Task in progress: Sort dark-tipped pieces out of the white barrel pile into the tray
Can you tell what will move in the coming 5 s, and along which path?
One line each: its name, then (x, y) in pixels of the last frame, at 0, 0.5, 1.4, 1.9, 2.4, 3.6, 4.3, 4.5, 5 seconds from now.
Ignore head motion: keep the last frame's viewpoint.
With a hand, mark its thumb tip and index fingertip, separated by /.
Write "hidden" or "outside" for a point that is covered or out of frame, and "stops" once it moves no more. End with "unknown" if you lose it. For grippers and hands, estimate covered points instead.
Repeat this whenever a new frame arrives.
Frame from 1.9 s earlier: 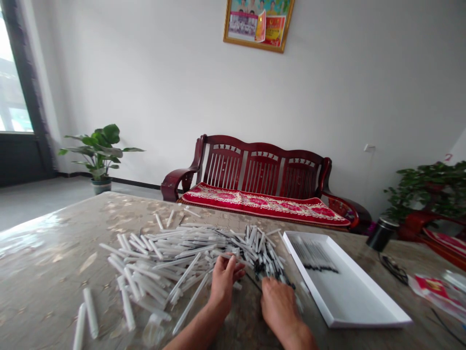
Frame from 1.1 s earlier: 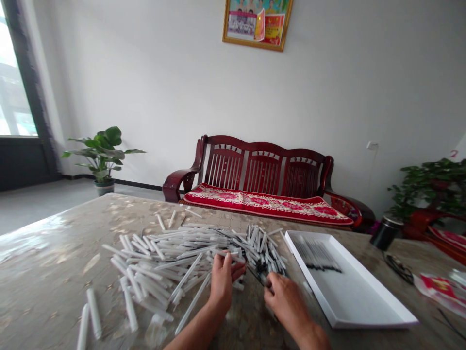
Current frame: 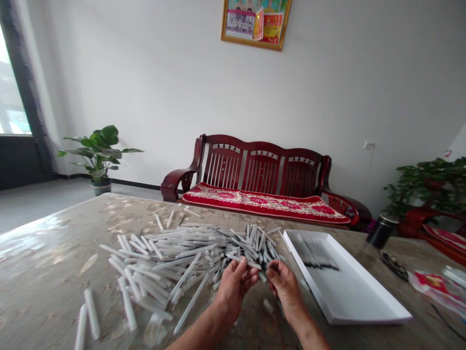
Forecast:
left hand: (249, 257)/(245, 265) (243, 255)/(239, 259) (250, 259)/(244, 262) (250, 261)/(243, 261) (252, 262)/(247, 263) stops
right hand: (266, 267)/(267, 271) (263, 276)/(254, 277) (264, 266)/(264, 264) (262, 267)/(262, 266) (266, 269)/(265, 269) (268, 267)/(265, 280) stops

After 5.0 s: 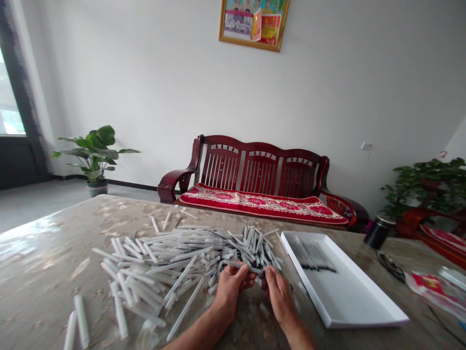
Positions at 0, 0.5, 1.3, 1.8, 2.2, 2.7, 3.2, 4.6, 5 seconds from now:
translucent white pen barrel: (248, 268) (247, 267) (250, 292) (232, 256) (232, 256) (248, 268) (247, 265) (245, 265) (253, 267)
left hand: (250, 265)/(246, 269) (250, 265)/(246, 269) (254, 275)/(255, 290) (241, 257)/(238, 257) (241, 257)/(238, 259) (253, 267)/(250, 268) (248, 260)/(245, 263) (252, 265)/(249, 267) (252, 263)/(249, 265)
right hand: (267, 268)/(263, 282) (263, 269)/(262, 281) (267, 266)/(263, 278) (265, 278)/(260, 277) (264, 273)/(257, 267) (257, 275)/(256, 271) (262, 273)/(255, 269) (259, 277)/(257, 277) (260, 273)/(256, 263)

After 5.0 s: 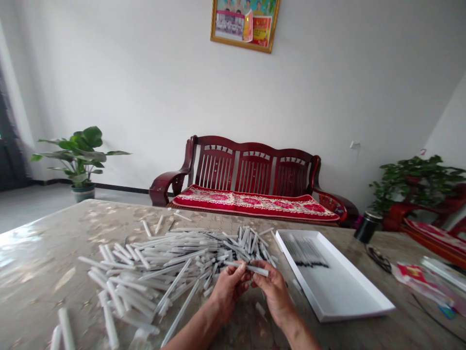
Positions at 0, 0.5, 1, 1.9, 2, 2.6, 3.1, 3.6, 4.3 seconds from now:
translucent white pen barrel: (248, 267) (303, 256) (324, 246) (314, 248) (317, 252) stops
left hand: (247, 263)/(244, 266) (265, 320)/(272, 309) (255, 315)/(269, 318) (254, 294)/(258, 303) (251, 289)/(255, 298) (236, 278)/(245, 272) (244, 279)/(252, 276) (226, 254)/(227, 256) (231, 255)/(227, 256)
right hand: (255, 273)/(251, 263) (309, 241)/(305, 241) (321, 242)/(320, 245) (318, 244)/(312, 241) (310, 241)/(304, 236) (277, 266)/(271, 262) (255, 294)/(252, 290) (287, 276)/(278, 270) (279, 279)/(279, 273)

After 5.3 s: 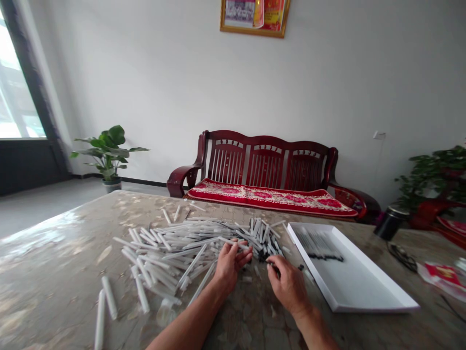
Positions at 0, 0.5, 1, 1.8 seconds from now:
translucent white pen barrel: (236, 245) (250, 256) (255, 258) (247, 251)
left hand: (240, 242)/(235, 242) (257, 254)/(251, 255) (257, 255)/(253, 256) (248, 250)/(245, 251)
right hand: (272, 266)/(266, 263) (270, 265)/(264, 260) (290, 249)/(283, 241) (306, 267)/(297, 267)

